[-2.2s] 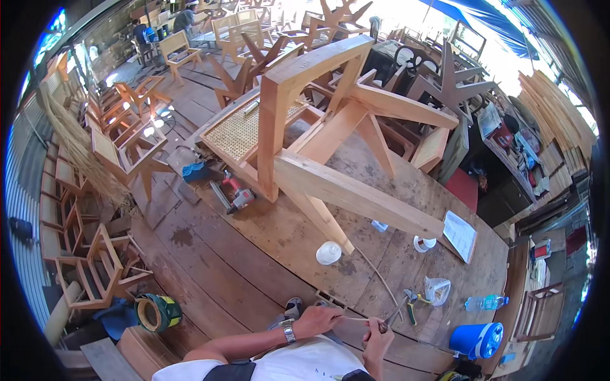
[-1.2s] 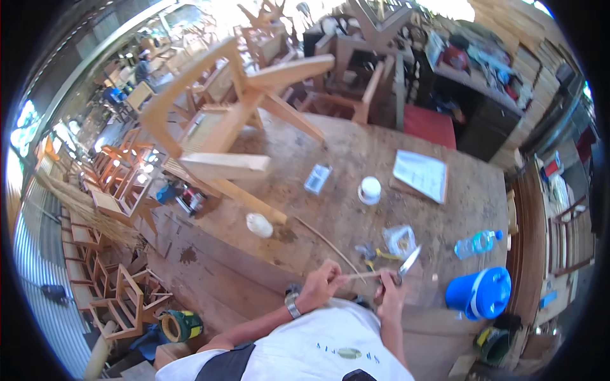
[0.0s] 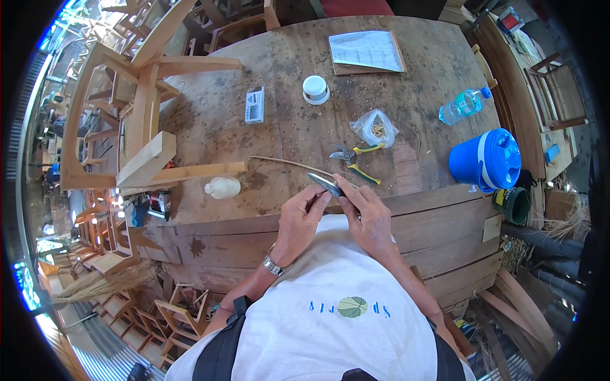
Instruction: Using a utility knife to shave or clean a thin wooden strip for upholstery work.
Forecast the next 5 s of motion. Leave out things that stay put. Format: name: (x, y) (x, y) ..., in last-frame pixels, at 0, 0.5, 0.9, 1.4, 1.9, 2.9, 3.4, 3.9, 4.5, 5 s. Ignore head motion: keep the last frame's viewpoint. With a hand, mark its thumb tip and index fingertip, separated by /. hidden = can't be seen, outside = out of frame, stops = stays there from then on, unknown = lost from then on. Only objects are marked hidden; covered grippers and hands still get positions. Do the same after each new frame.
dark-handled utility knife: (330, 187) (328, 187) (328, 189) (325, 193) (295, 197) (285, 222) (284, 224) (280, 220) (282, 211) (281, 211)
short thin wooden strip: (319, 194) (317, 192) (323, 193) (320, 195) (290, 206) (278, 232) (284, 231) (278, 228) (279, 220) (278, 217)
left hand: (326, 197)/(329, 193) (316, 196)/(324, 198) (323, 197)/(331, 197) (319, 197)/(328, 200) (291, 209)/(297, 212) (276, 236)/(288, 235) (286, 237)/(295, 238) (277, 230)/(287, 234) (275, 223)/(289, 229) (274, 221)/(288, 225)
right hand: (342, 201)/(340, 174) (341, 204)/(335, 179) (343, 205)/(336, 183) (339, 209)/(332, 187) (314, 206)/(302, 189) (306, 227)/(287, 214) (305, 226)/(285, 213) (300, 227)/(282, 212) (301, 216)/(283, 203) (300, 219)/(283, 203)

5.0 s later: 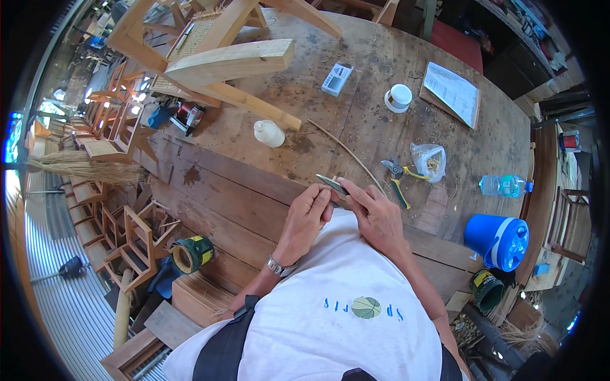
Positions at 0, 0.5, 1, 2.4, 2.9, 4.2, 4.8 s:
dark-handled utility knife: (335, 186) (336, 186) (341, 183) (340, 183) (345, 178) (344, 181) (341, 186)
left hand: (327, 191)/(335, 202) (328, 193)/(336, 206) (324, 194)/(333, 206) (333, 194)/(334, 195) stops
right hand: (349, 202)/(342, 179) (350, 201)/(344, 180) (359, 195)/(355, 173) (356, 196)/(353, 172) (356, 195)/(352, 171) (355, 199)/(350, 175) (353, 199)/(352, 173)

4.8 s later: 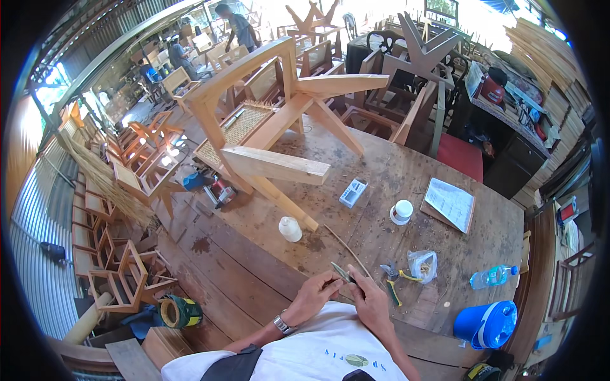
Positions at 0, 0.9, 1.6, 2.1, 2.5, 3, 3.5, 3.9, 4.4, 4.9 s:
dark-handled utility knife: (344, 274) (354, 267) (370, 261) (351, 275) (365, 262) (347, 276) (366, 286) (390, 272) (400, 267) (379, 266)
short thin wooden strip: (339, 278) (345, 279) (348, 279) (348, 276) (350, 282) (345, 279) (352, 283) (362, 283) (359, 270) (342, 251)
left hand: (340, 282)/(339, 285) (344, 283)/(347, 287) (345, 281)/(347, 290) (345, 277)/(346, 288) (344, 283)/(345, 295) (342, 277)/(341, 292) (348, 283)/(343, 293) (354, 286)/(348, 288) (336, 262)/(340, 262) (344, 254)/(354, 254)
right hand: (352, 286)/(354, 265) (359, 285)/(359, 267) (374, 278)/(376, 260) (355, 288)/(361, 264) (366, 282)/(367, 261) (353, 289)/(357, 265) (355, 287)/(354, 283) (373, 277)/(368, 281) (384, 276)/(380, 279) (386, 277)/(378, 268)

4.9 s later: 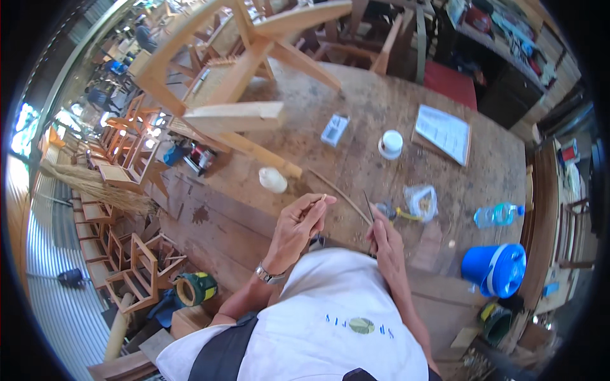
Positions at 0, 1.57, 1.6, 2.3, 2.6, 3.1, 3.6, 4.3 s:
dark-handled utility knife: (370, 211) (363, 201) (357, 204) (341, 219) (354, 199) (337, 217) (340, 217) (351, 204)
short thin wooden strip: (320, 200) (341, 235) (337, 229) (338, 222) (341, 231) (333, 219) stops
left hand: (323, 203)/(336, 201) (333, 237)/(339, 239) (334, 239)/(340, 242) (336, 226)/(341, 233) (335, 237)/(338, 246) (329, 220)/(336, 231) (328, 218)/(335, 230) (328, 226)/(334, 238)
right hand: (378, 222)/(369, 212) (361, 226)/(362, 204) (365, 223)/(368, 201) (349, 237)/(349, 211) (359, 217)/(360, 197) (347, 237)/(342, 211) (349, 235)/(345, 211) (360, 221)/(360, 201)

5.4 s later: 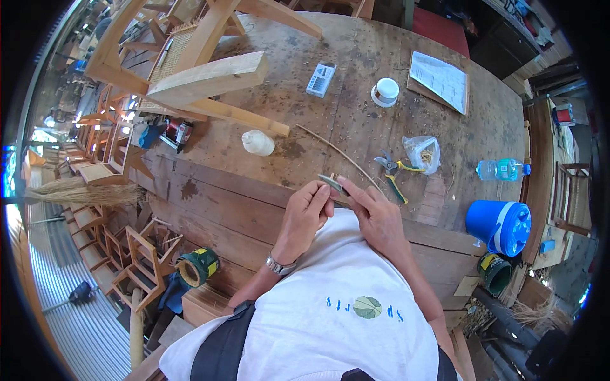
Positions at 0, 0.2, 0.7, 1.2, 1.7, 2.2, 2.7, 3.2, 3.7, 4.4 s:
dark-handled utility knife: (336, 186) (338, 186) (363, 171) (347, 180) (346, 182) (344, 180) (350, 187) (344, 183) (381, 182) (356, 189)
short thin wooden strip: (329, 184) (332, 186) (329, 192) (334, 189) (334, 185) (333, 188) (334, 185) (333, 188) (334, 184) (339, 192)
left hand: (326, 187)/(337, 196) (328, 190)/(339, 200) (328, 204)/(336, 213) (329, 195)/(335, 204) (330, 188)/(340, 196) (331, 189)/(337, 196) (331, 190)/(340, 196) (329, 192)/(335, 192) (328, 186)/(334, 200) (335, 194)/(337, 203)
right hand: (350, 204)/(342, 178) (350, 205)/(343, 178) (369, 189)/(369, 165) (353, 197)/(348, 171) (350, 202)/(347, 171) (352, 200)/(345, 174) (353, 204)/(350, 175) (352, 201)/(345, 175) (359, 188)/(355, 173) (353, 203)/(349, 178)

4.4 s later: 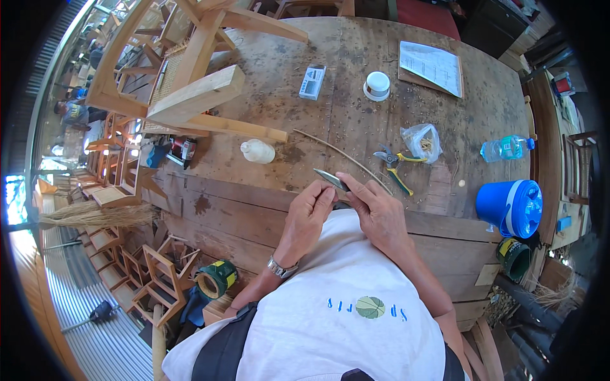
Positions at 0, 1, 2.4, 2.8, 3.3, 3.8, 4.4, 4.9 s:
dark-handled utility knife: (335, 181) (333, 185) (391, 188) (433, 174) (455, 164) stops
short thin wooden strip: (334, 189) (335, 189) (371, 200) (381, 198) (339, 184) (322, 156) (375, 129) (383, 132)
yellow-green pruning shears: (395, 164) (395, 164) (395, 164) (395, 164) (395, 164) (388, 166) (422, 175) (440, 167)
left hand: (330, 191)/(334, 200) (329, 189)/(336, 203) (372, 204)/(370, 210) (374, 203)/(370, 214) (339, 190)/(343, 199) (323, 167)/(328, 157) (391, 143)/(380, 140) (396, 148)/(387, 144)
right hand: (349, 199)/(342, 174) (345, 201)/(342, 170) (377, 196)/(375, 199) (425, 175)/(425, 174) (433, 172)/(442, 160) (392, 183)/(392, 155) (409, 181)/(414, 164) (430, 167)/(427, 160)

